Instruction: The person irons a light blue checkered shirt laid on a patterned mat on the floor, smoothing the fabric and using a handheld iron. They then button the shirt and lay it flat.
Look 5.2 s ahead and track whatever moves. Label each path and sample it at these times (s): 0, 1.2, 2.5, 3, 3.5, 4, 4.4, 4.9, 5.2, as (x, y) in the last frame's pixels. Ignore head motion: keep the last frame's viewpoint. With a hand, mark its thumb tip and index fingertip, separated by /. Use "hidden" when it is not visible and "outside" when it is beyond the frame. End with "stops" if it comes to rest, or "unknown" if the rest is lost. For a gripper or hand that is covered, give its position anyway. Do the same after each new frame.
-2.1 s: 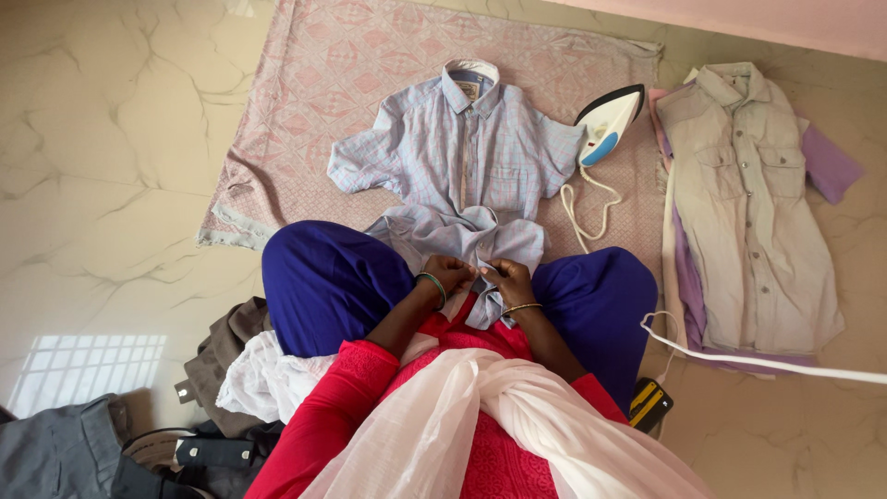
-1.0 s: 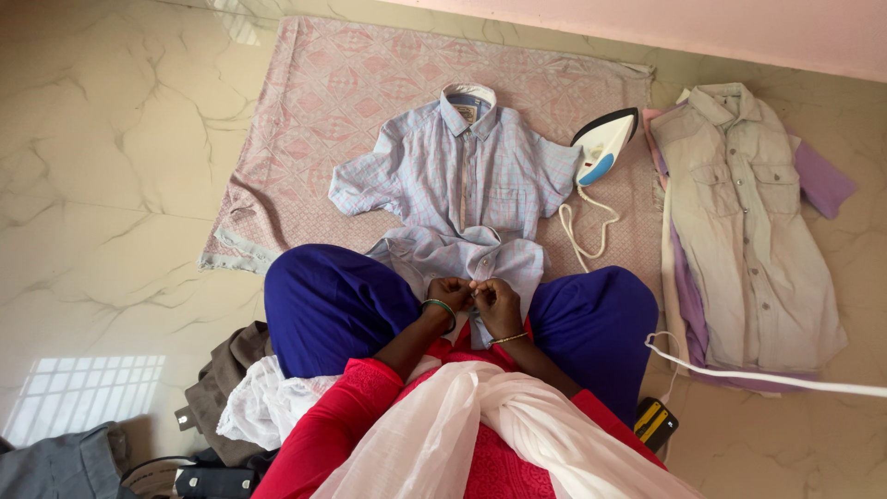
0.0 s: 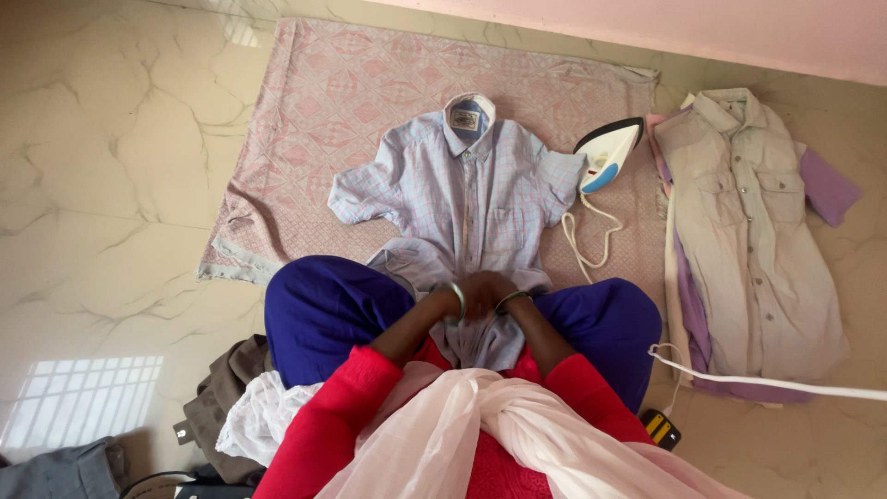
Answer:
light blue checkered shirt: (464, 226) (464, 230) (466, 227) (467, 229) (471, 240) stops
left hand: (479, 309)/(479, 303) (468, 253)/(467, 251) (468, 263)/(461, 236) (455, 266)/(463, 246) (472, 261)/(476, 257) (466, 252)/(471, 242) (473, 246)/(468, 247) stops
right hand: (469, 283)/(468, 272) (470, 256)/(478, 256) (480, 246)/(488, 234) (506, 250)/(508, 240) (471, 246)/(476, 232) (478, 245)/(483, 238) (479, 244)/(485, 242) (475, 242)/(484, 241) (471, 245)/(477, 243)

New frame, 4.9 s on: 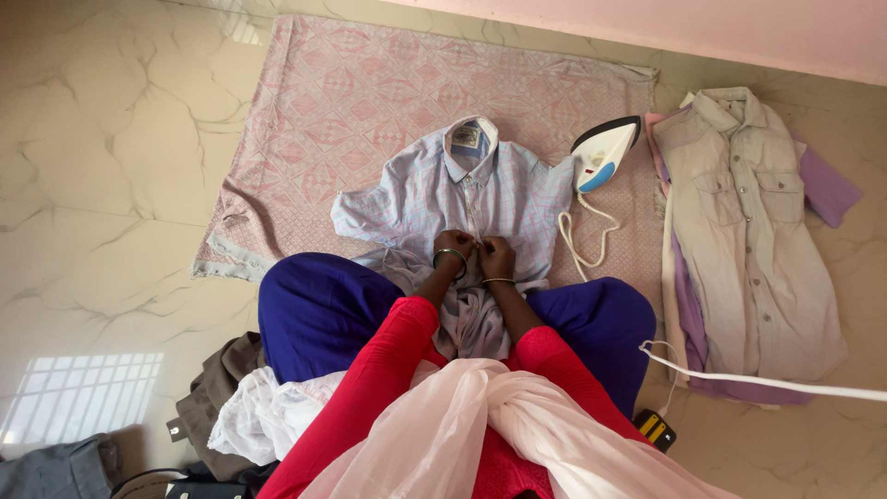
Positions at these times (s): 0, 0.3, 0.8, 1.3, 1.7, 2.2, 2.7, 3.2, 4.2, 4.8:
left hand: (474, 240)/(471, 241) (474, 239)/(473, 240) (475, 243)/(472, 246) (477, 244)/(469, 237) (487, 280)/(478, 251) (477, 290)/(474, 253) (472, 230)/(474, 223) (476, 230)/(469, 233) (478, 229)/(472, 231) (473, 240)/(468, 232)
right hand: (476, 240)/(484, 238) (472, 243)/(478, 240) (474, 246)/(478, 245) (476, 242)/(475, 244) (475, 223)/(485, 210) (471, 222)/(486, 215) (478, 228)/(482, 229) (472, 230)/(477, 229) (475, 230)/(478, 236) (476, 226)/(474, 226)

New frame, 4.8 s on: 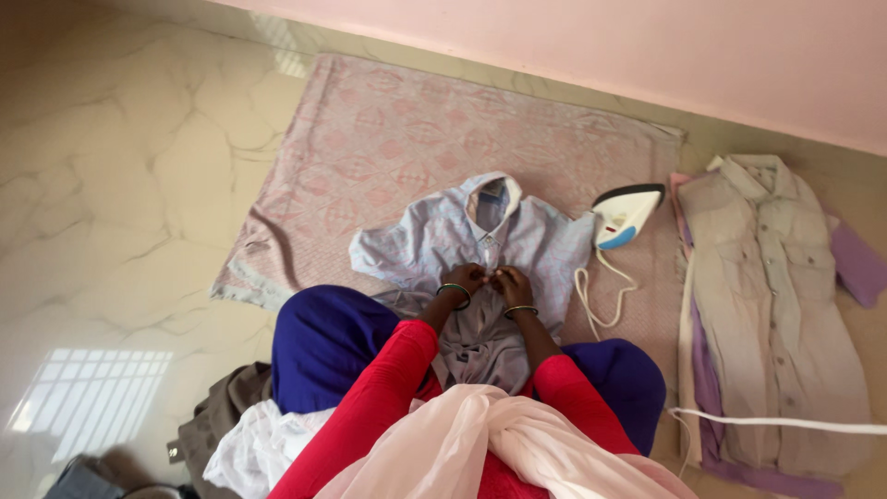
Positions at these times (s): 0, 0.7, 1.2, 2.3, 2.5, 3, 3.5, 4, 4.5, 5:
light blue checkered shirt: (482, 286) (498, 265) (488, 257) (474, 275) (476, 274) (487, 257) (483, 203) (468, 209) (469, 209) (466, 196)
left hand: (491, 279)/(486, 271) (450, 278)/(451, 270) (386, 263)/(376, 249) (425, 230)/(408, 212) (408, 196)/(403, 204) (351, 187)/(334, 205) (389, 102)/(368, 71) (404, 233)/(387, 222) (383, 236)/(371, 221) (366, 260)/(368, 234)
right hand: (495, 266)/(493, 266) (505, 257)/(506, 250) (495, 250)/(496, 242) (527, 220)/(537, 196) (541, 204)/(548, 199) (620, 191)/(626, 195) (585, 94)/(600, 80) (522, 261)/(547, 257) (516, 289)/(530, 272) (538, 289)/(538, 270)

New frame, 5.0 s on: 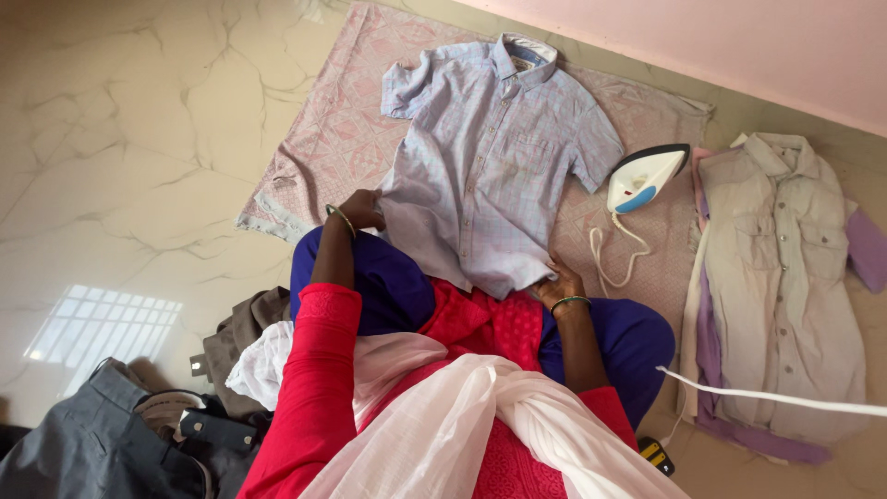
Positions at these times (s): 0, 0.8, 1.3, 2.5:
left hand: (376, 225)/(380, 199) (359, 191)/(372, 182) (363, 207)/(359, 206) (467, 288)/(453, 275)
right hand: (547, 265)/(548, 247) (496, 275)/(518, 238) (496, 279)/(498, 283) (519, 280)/(525, 280)

